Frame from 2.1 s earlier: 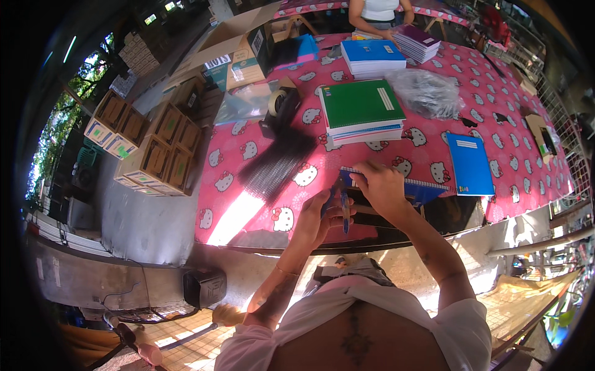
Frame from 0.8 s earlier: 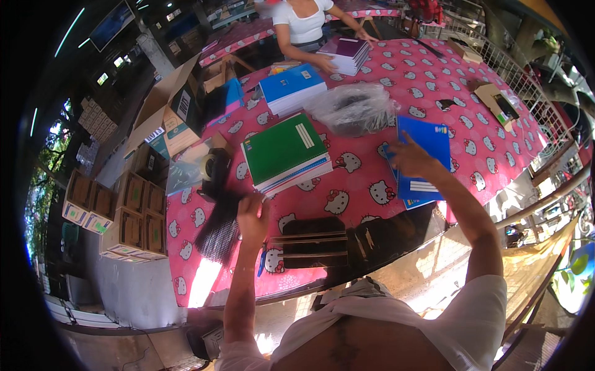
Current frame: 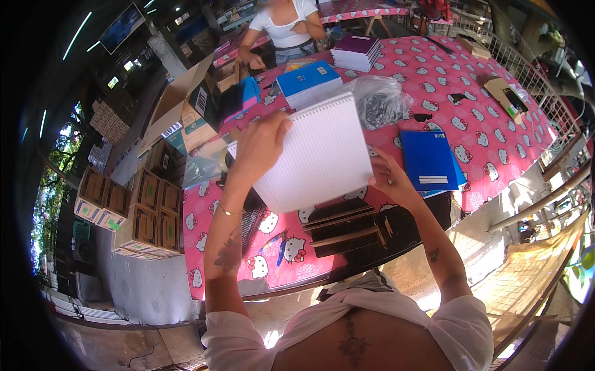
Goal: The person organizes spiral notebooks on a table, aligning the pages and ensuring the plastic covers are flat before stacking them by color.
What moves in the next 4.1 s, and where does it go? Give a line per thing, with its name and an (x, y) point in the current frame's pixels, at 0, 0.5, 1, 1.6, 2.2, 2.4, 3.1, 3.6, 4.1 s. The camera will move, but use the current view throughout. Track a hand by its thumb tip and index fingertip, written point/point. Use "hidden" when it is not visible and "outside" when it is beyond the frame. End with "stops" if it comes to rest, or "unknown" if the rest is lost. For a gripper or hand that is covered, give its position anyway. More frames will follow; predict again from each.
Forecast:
green notebook: (311, 156) (307, 141) (320, 146) (359, 194) (337, 213) (338, 212) (349, 210) (357, 207) (356, 207)
left hand: (287, 120)/(283, 117) (311, 164)/(312, 157) (303, 131)/(308, 117) (344, 189)/(353, 175) (293, 232)/(277, 209) (295, 241)/(287, 224) (260, 209)/(254, 202) (285, 223)/(284, 213) (285, 211)/(282, 210)
right hand: (371, 182)/(375, 153) (367, 224)/(363, 208) (379, 180)/(393, 148) (382, 205)/(382, 195) (364, 218)/(372, 193) (363, 219)/(369, 200) (303, 234)/(296, 216) (302, 211)/(302, 206) (302, 213)/(303, 208)

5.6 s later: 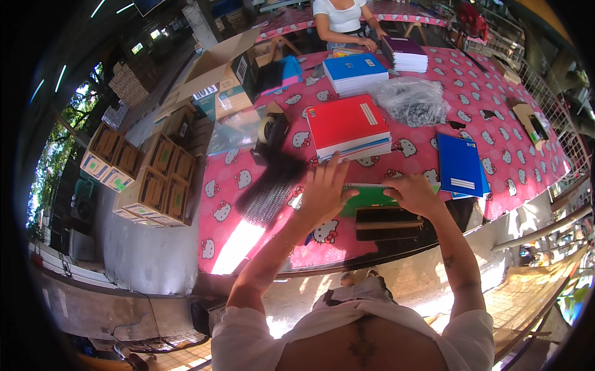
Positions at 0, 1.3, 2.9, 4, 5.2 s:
green notebook: (374, 198) (387, 198) (384, 197) (394, 206) (406, 203)
blue-handled pliers: (309, 237) (309, 237) (309, 237) (309, 237) (339, 210)
dark slotted notebook holder: (389, 224) (389, 224) (389, 224) (390, 215) (372, 226)
black spiral coil: (339, 185) (372, 189) (381, 186) (397, 202) (404, 194)
left hand: (357, 198)/(346, 170) (392, 210)/(379, 184) (407, 205)/(402, 173) (375, 223)/(387, 217) (331, 202)/(343, 202)
right hand: (386, 191)/(385, 184) (411, 193)/(411, 164) (403, 207)/(399, 193) (383, 250)/(388, 236) (354, 192)/(358, 185)

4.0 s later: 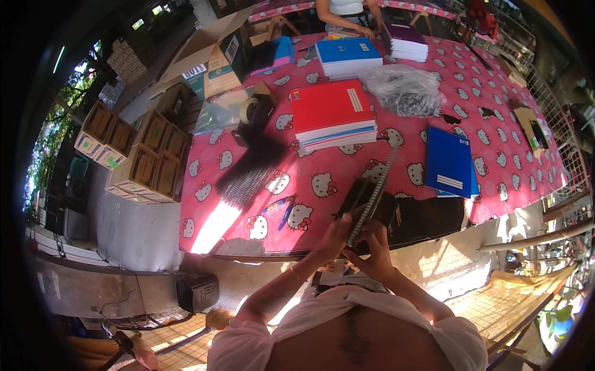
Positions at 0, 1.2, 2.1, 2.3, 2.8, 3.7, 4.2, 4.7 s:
green notebook: (373, 198) (383, 197) (457, 168) stops
red notebook: (331, 105) (331, 105) (330, 108) (332, 103) (369, 159) (364, 190) (370, 190) (369, 189)
blue-handled pliers: (284, 209) (311, 198) (286, 212) stops
dark slotted notebook holder: (365, 208) (344, 218) (352, 201) (353, 203) (358, 215) stops
left hand: (348, 215)/(364, 209) (304, 189)/(317, 190) (329, 130)/(328, 123) (330, 125)/(329, 120) (367, 123)/(372, 114) (302, 183)/(300, 168) (295, 182)/(295, 172) (298, 182)/(296, 176)
right hand: (355, 243)/(360, 230) (328, 181)/(332, 174) (368, 207)/(366, 181) (362, 217)/(357, 194) (400, 184)/(405, 164) (384, 203)/(402, 182) (315, 186)/(315, 169) (314, 177)/(316, 173)

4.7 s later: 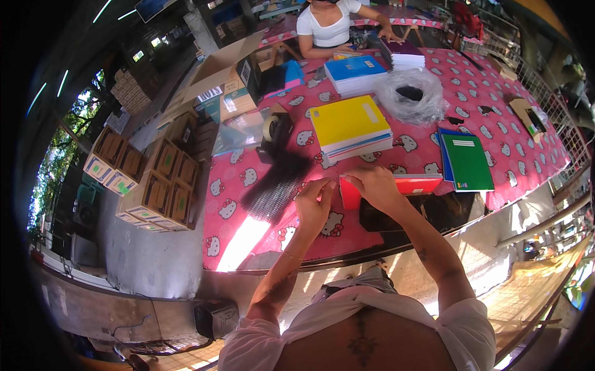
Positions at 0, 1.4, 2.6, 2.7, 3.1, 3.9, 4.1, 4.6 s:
red notebook: (398, 186) (402, 184) (388, 182) (389, 179) (389, 178) (402, 177) (405, 175) (408, 180)
black spiral coil: (302, 185) (308, 177) (314, 173) (318, 171) (329, 172) (345, 174) (352, 180) (373, 175)
left hand: (334, 185)/(331, 180) (345, 179)/(346, 167) (349, 175)/(344, 168) (352, 177)/(348, 164) (364, 184)/(343, 155) (374, 180)/(352, 150) (383, 211)/(366, 181) (376, 179)/(368, 174)
right hand: (349, 179)/(350, 175) (354, 181)/(354, 175) (378, 178)/(371, 171) (378, 178)/(371, 171) (379, 177)/(373, 170) (376, 180)/(372, 164) (410, 180)/(415, 146) (413, 189)/(407, 179)

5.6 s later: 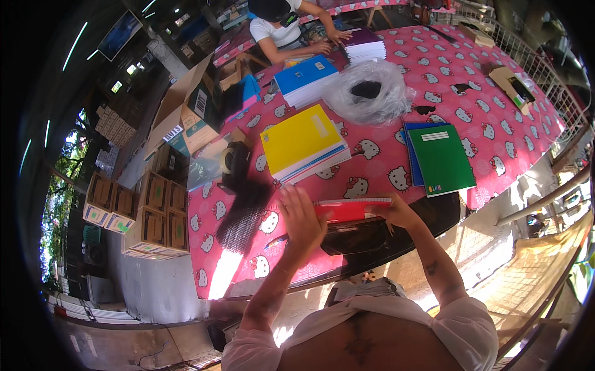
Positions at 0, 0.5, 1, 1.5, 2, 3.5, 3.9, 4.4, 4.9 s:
red notebook: (342, 210) (326, 203) (319, 204) (324, 205) (327, 204) (375, 203) (378, 207) stops
blue-handled pliers: (278, 241) (278, 241) (278, 241) (278, 241) (278, 241) (277, 238) (287, 219) (292, 245) (286, 244)
black spiral coil: (330, 201) (333, 193) (327, 197) (331, 195) (335, 193) (357, 206) (359, 216) (361, 212) (360, 211)
left hand: (333, 207)/(301, 183) (338, 227)/(322, 202) (347, 221)/(325, 191) (366, 228)/(347, 195) (375, 222)/(357, 186) (279, 237)/(285, 236) (293, 209)/(299, 207) (284, 234)/(300, 232) (280, 225)/(298, 226)
right hand: (367, 209)/(359, 198) (357, 206)/(353, 196) (358, 209)/(355, 197) (361, 209)/(357, 198) (362, 208)/(357, 198) (312, 212)/(306, 201) (308, 212)/(308, 204) stops

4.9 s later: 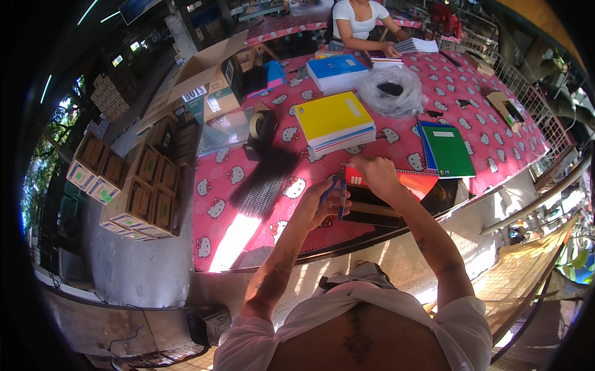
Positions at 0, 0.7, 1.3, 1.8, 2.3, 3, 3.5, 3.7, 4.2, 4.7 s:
red notebook: (400, 182) (413, 162) (445, 142) stops
yellow notebook: (333, 115) (333, 115) (333, 115) (333, 115) (333, 115) (330, 111) (351, 98) (381, 139) (403, 157) (388, 166)
blue-handled pliers: (335, 193) (303, 196) (307, 209) stops
black spiral coil: (400, 171) (432, 127) hidden hidden hidden hidden hidden hidden hidden hidden
left hand: (326, 178)/(340, 183) (311, 201)/(308, 188) (354, 242)/(366, 234) (417, 291)/(422, 290) (377, 164)/(384, 154) (342, 129)/(342, 124) (348, 94)/(345, 91) (387, 95)/(384, 95) (407, 136)/(407, 132) (383, 161)/(384, 153)
right hand: (355, 167)/(354, 164) (448, 148)/(448, 135) (460, 181)/(450, 178) (531, 227)/(523, 232) (442, 205)/(427, 183) (382, 193)/(375, 180) (390, 162)/(400, 137) (414, 149)/(411, 134) (414, 177)/(411, 169) (399, 182)/(400, 167)

